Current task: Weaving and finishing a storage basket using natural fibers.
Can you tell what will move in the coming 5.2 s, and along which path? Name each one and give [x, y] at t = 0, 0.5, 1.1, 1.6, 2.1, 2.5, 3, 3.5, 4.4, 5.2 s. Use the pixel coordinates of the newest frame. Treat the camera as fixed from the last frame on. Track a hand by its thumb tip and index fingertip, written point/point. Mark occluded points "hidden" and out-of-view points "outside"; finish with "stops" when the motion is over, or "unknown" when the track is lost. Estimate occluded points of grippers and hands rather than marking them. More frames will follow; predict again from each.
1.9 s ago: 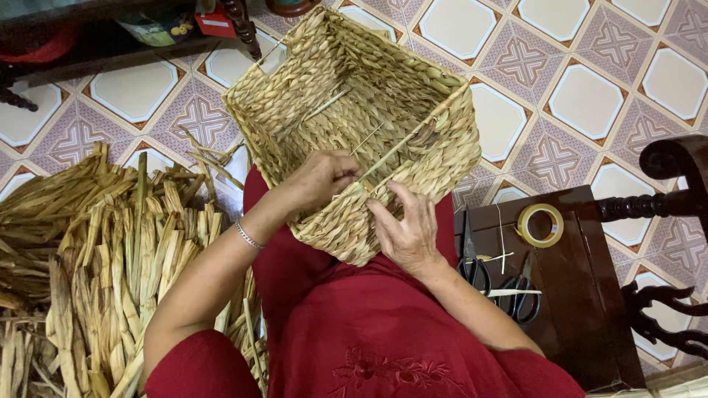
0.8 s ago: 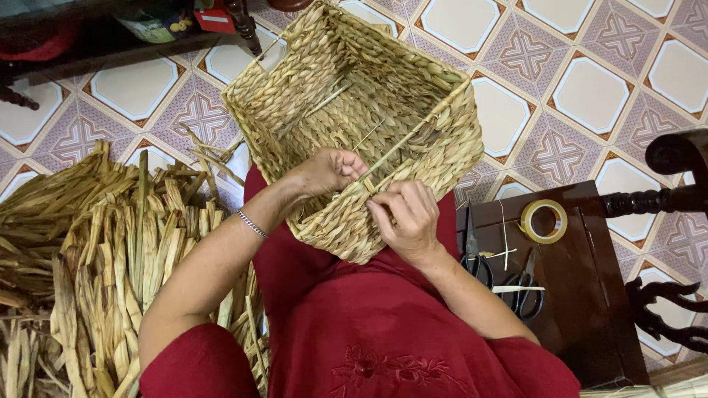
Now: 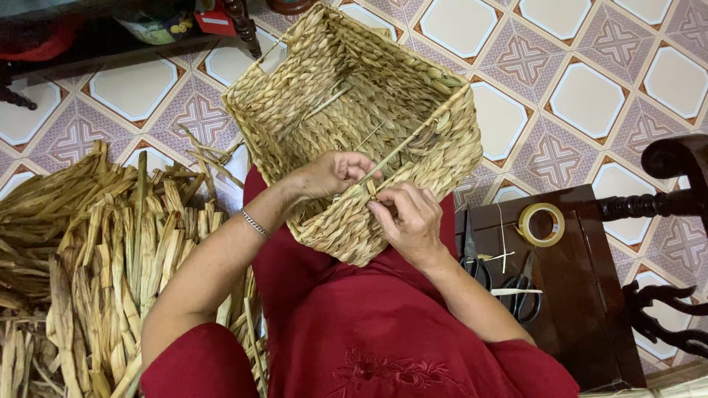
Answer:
left hand: [355, 189]/[379, 174] [358, 177]/[367, 168] [358, 201]/[371, 163] [360, 174]/[374, 162] [358, 185]/[376, 180] [361, 185]/[367, 185] [363, 178]/[374, 175] [357, 182]/[362, 185] [363, 196]/[377, 179] [372, 196]/[364, 193]
right hand: [370, 203]/[382, 199] [374, 226]/[380, 232] [376, 234]/[381, 239] [386, 202]/[383, 191] [386, 208]/[380, 202] [383, 209]/[377, 202] [382, 210]/[375, 201] [376, 211]/[382, 202] [376, 212]/[384, 213] [368, 216]/[372, 226]

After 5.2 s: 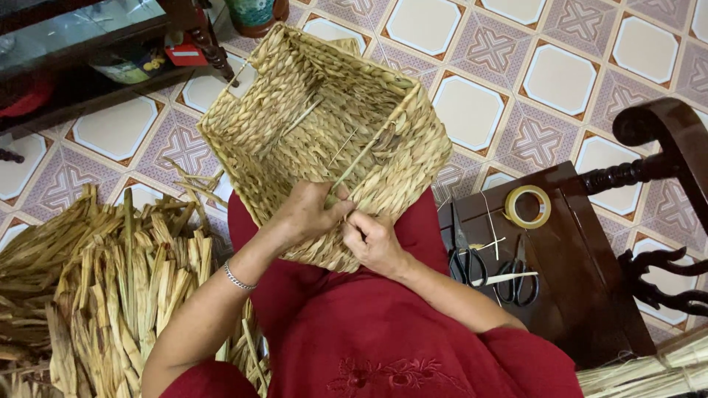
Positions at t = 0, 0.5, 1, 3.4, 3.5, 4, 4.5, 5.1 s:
woven rectangular basket: [325, 144] [325, 147] [330, 136] [295, 85] [297, 89] [333, 99] [347, 92] [349, 94]
black-handled scissors: [517, 274] [517, 274] [517, 274] [517, 241] [520, 247] [571, 288] [472, 187] [353, 126]
left hand: [350, 205]/[343, 203] [352, 205]/[344, 190] [330, 206]/[345, 182] [211, 60]/[208, 64] [195, 64]/[191, 67] [240, 70]/[238, 73] [253, 85]/[252, 83] [273, 108]/[270, 108]
right hand: [348, 224]/[354, 234] [333, 250]/[342, 254] [442, 186]/[451, 176] [511, 262]/[525, 254] [516, 262]/[531, 253] [561, 273]/[580, 276] [459, 201]/[474, 160] [361, 157]/[345, 106]

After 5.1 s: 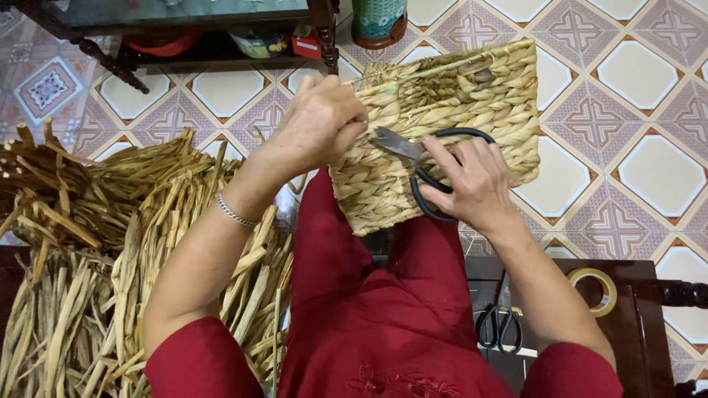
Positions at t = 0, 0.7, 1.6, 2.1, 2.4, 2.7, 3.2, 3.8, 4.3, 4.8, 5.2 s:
woven rectangular basket: [434, 130] [432, 134] [424, 134] [400, 137] [402, 135] [399, 110] [433, 116] [393, 138] [389, 152] [390, 165] [409, 180]
black-handled scissors: [431, 161] [419, 170] [428, 160] [526, 147] [529, 153] [525, 132] [555, 139] [505, 194] [538, 201] [468, 251] [450, 273]
left hand: [359, 125]/[356, 125] [336, 105]/[345, 102] [370, 130]/[366, 132] [277, 87]/[284, 79] [308, 110]/[309, 107] [298, 64]/[296, 89] [343, 67]/[343, 83] [381, 230]/[363, 224] [391, 274]/[387, 256] [383, 267]/[379, 265] [376, 249]/[374, 251]
right hand: [423, 190]/[426, 140] [412, 188]/[415, 145] [423, 182]/[424, 136] [518, 154]/[541, 124] [513, 149]/[536, 137] [517, 135]/[538, 116] [548, 129]/[559, 121] [509, 182]/[503, 184] [535, 195]/[545, 192] [453, 256]/[458, 226] [441, 287]/[440, 250]

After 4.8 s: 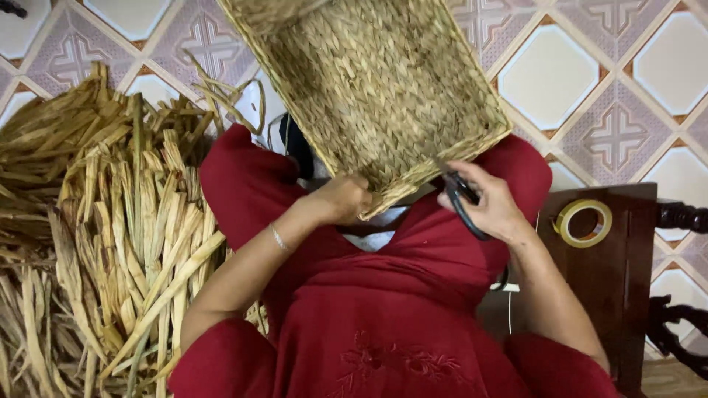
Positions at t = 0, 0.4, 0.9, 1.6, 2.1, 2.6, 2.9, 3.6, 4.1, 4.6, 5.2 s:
woven rectangular basket: [365, 86] [390, 104] [381, 106] [393, 113] [392, 113] [395, 111] [395, 110] [375, 104] [377, 110] [379, 105] [371, 102]
black-handled scissors: [458, 195] [436, 220] [440, 195] [430, 195] [418, 222] [408, 221] [404, 226] [405, 201] [375, 185] [363, 176] [345, 161]
left hand: [364, 209]/[360, 208] [356, 189]/[354, 191] [384, 195]/[377, 195] [379, 166]/[376, 172] [363, 190]/[358, 195] [366, 190]/[371, 194] [366, 191]/[375, 195] [257, 113]/[254, 98] [307, 120]/[308, 114] [304, 123]/[311, 111] [286, 119]/[292, 115]
right hand: [441, 201]/[447, 164] [426, 238]/[426, 193] [433, 217]/[431, 171] [434, 200]/[428, 177] [402, 231]/[405, 207] [383, 208]/[401, 233] [376, 213]/[390, 231] [393, 189]/[386, 190] [349, 168]/[363, 161] [340, 165]/[356, 152] [328, 166]/[326, 142]

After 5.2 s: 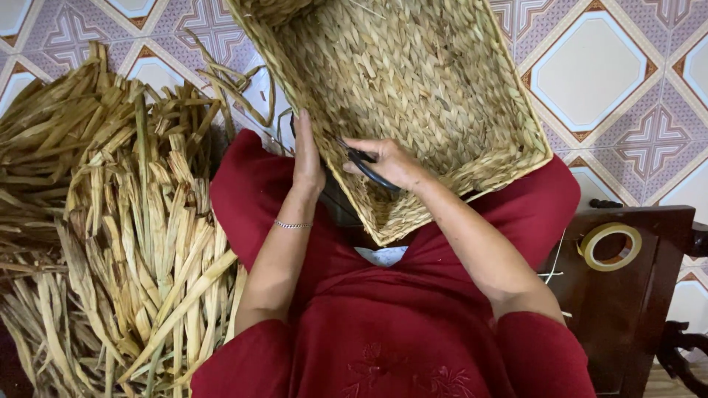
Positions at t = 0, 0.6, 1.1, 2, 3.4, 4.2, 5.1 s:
woven rectangular basket: [393, 99] [389, 102] [394, 95] [380, 86] [395, 66] [392, 82] [360, 70]
black-handled scissors: [363, 164] [352, 161] [357, 159] [504, 190] [605, 214] [615, 243] [615, 243]
left hand: [300, 117]/[305, 108] [302, 119]/[312, 109] [316, 117]/[306, 102] [305, 114]/[274, 86] [395, 199]/[381, 196] [356, 172]/[374, 161] outside/[198, 14]
right hand: [345, 170]/[343, 142] [347, 163]/[335, 140] [339, 167]/[340, 144] [476, 187]/[495, 140] [588, 221]/[620, 211] [605, 215]/[612, 211] [480, 161]/[477, 127]

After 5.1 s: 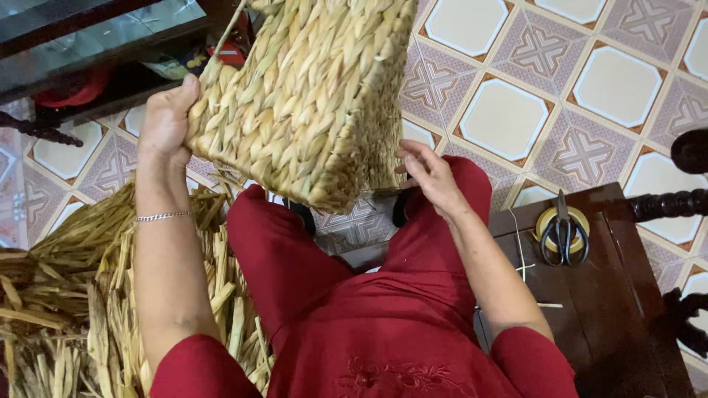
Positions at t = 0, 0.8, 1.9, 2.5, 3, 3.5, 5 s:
woven rectangular basket: [301, 94] [282, 91] [333, 92] [356, 89] [356, 90] [348, 89] [297, 116]
bunch of dried fiber stalks: hidden hidden hidden [156, 302] [159, 330] [166, 328] [248, 315]
left hand: [191, 76]/[213, 87] [188, 71]/[186, 65] [252, 155]/[257, 150] [209, 194]/[211, 190] [217, 293]/[167, 271] [219, 285]/[176, 278] [234, 284]/[215, 283]
right hand: [407, 159]/[402, 142] [378, 177]/[367, 192] [424, 80]/[430, 77] [450, 96]/[456, 87] [453, 91]/[461, 86] [442, 112]/[447, 94] [284, 234]/[287, 248]

